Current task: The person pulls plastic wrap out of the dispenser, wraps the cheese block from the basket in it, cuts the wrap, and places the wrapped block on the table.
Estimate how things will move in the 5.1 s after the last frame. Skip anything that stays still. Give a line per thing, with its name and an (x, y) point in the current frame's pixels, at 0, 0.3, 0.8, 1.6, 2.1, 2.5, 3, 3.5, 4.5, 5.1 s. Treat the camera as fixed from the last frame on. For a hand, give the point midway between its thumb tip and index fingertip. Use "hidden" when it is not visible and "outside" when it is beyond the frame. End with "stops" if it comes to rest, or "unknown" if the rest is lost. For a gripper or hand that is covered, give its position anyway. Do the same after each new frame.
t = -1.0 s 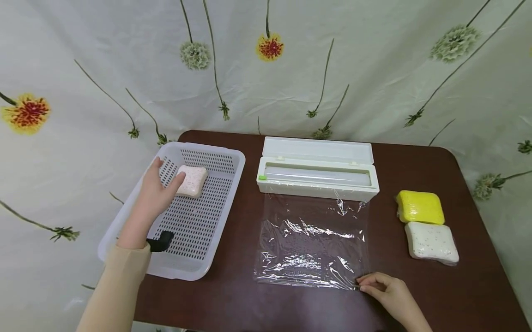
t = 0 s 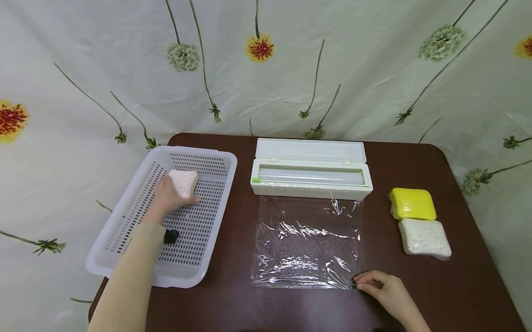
white speckled cheese block: (183, 184) (184, 183) (184, 181) (201, 171) (278, 211) (303, 233) (312, 240) stops
left hand: (172, 186) (172, 188) (171, 183) (189, 172) (263, 214) (287, 234) (298, 240) (296, 241) (266, 279) (253, 283)

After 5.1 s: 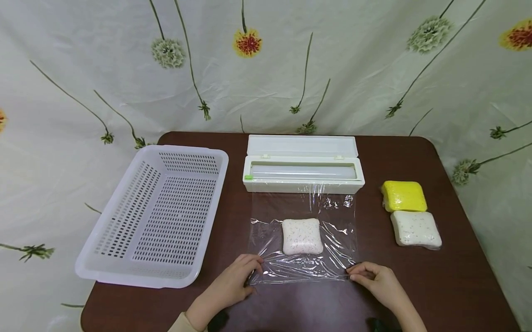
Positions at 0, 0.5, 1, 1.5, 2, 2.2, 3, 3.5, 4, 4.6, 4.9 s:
white speckled cheese block: (303, 236) (303, 236) (303, 236) (303, 236) (303, 236) (303, 236) (303, 236) (303, 236) (303, 236) (303, 230) (303, 223)
clear plastic wrap sheet: (303, 239) (303, 236) (302, 228) (303, 227) (302, 227) (303, 227) (303, 228) (304, 227) (304, 226) (304, 222) (304, 216)
left hand: (247, 281) (246, 273) (249, 256) (249, 230) (249, 233) (249, 232) (246, 230) (260, 249) (256, 246) (252, 236) (250, 226)
right hand: (337, 274) (338, 274) (346, 255) (340, 235) (333, 237) (332, 238) (340, 236) (328, 251) (330, 249) (336, 240) (338, 228)

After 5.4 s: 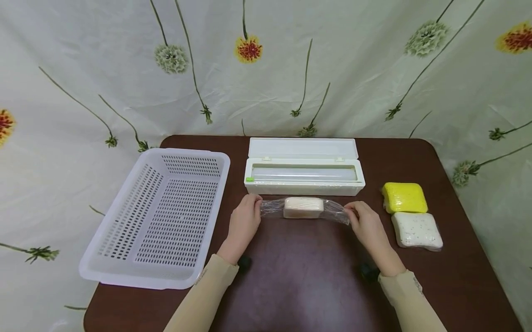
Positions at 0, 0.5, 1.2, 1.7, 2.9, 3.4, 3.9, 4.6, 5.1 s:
green sliding cutter tab: (250, 179) (250, 179) (250, 179) (250, 179) (250, 179) (250, 181) (254, 180) (307, 180) (352, 181)
left hand: (251, 201) (250, 190) (244, 186) (244, 178) (245, 178) stops
right hand: (335, 210) (335, 195) (339, 184) (341, 182) (243, 178) (241, 180) (246, 181) (296, 180) (344, 181)

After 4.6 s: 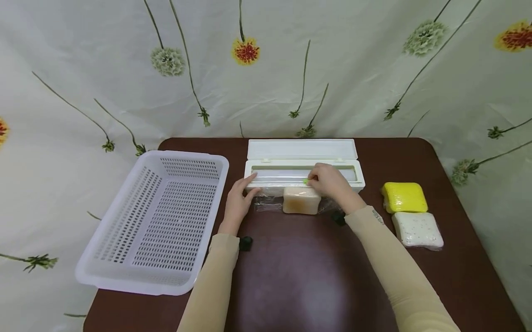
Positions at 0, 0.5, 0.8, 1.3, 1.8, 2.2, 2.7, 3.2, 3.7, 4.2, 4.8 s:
white speckled cheese block: (301, 201) (301, 201) (301, 201) (301, 201) (301, 201) (301, 201) (301, 206) (302, 208) (301, 218) (304, 226) (303, 232)
clear plastic wrap sheet: (301, 201) (301, 201) (301, 201) (301, 201) (301, 201) (303, 205) (303, 206) (303, 209) (302, 219) (304, 227) (303, 231)
green sliding cutter tab: (306, 181) (351, 181) (354, 181) (359, 181) stops
left hand: (249, 181) (247, 180) (247, 180) (246, 180) (242, 183) (241, 193) (253, 202) (251, 201) (248, 207) (251, 215) (250, 221)
right hand: (295, 182) (343, 182) (348, 181) (351, 183) (356, 182) (346, 194) (333, 197) (330, 199) (333, 206) (335, 214) (332, 220)

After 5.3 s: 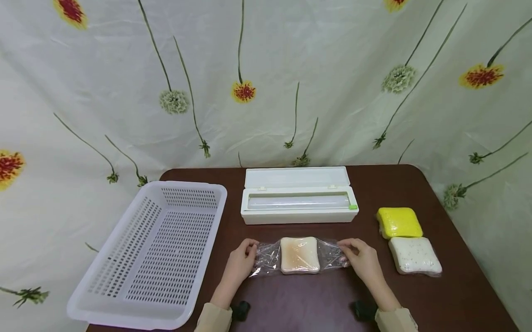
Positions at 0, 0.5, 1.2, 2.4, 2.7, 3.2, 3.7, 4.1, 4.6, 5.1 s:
left hand: (248, 245) (252, 254) (251, 253) (252, 249) (252, 249) (253, 248) (255, 246) (265, 243) (278, 248) (285, 257)
right hand: (329, 246) (326, 251) (327, 250) (302, 245) (301, 246) (291, 254) (287, 262) (288, 259) (293, 257) (294, 260)

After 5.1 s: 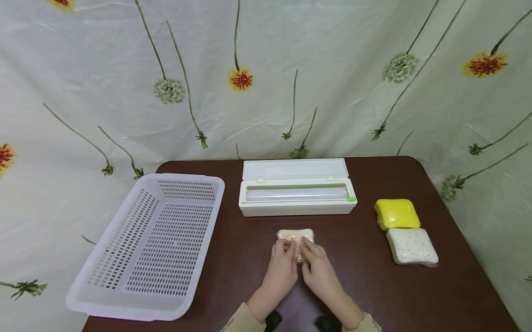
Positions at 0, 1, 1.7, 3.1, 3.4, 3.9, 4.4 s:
white speckled cheese block: (295, 246) (296, 245) (299, 253) (344, 262) (398, 274) (431, 290) (429, 286)
clear plastic wrap sheet: (295, 246) (296, 245) (299, 253) (344, 262) (398, 274) (431, 290) (429, 286)
left hand: (284, 249) (278, 251) (276, 238) (271, 237) (272, 238) stops
right hand: (293, 252) (297, 249) (299, 235) (339, 257) (395, 271) (428, 284) (427, 279)

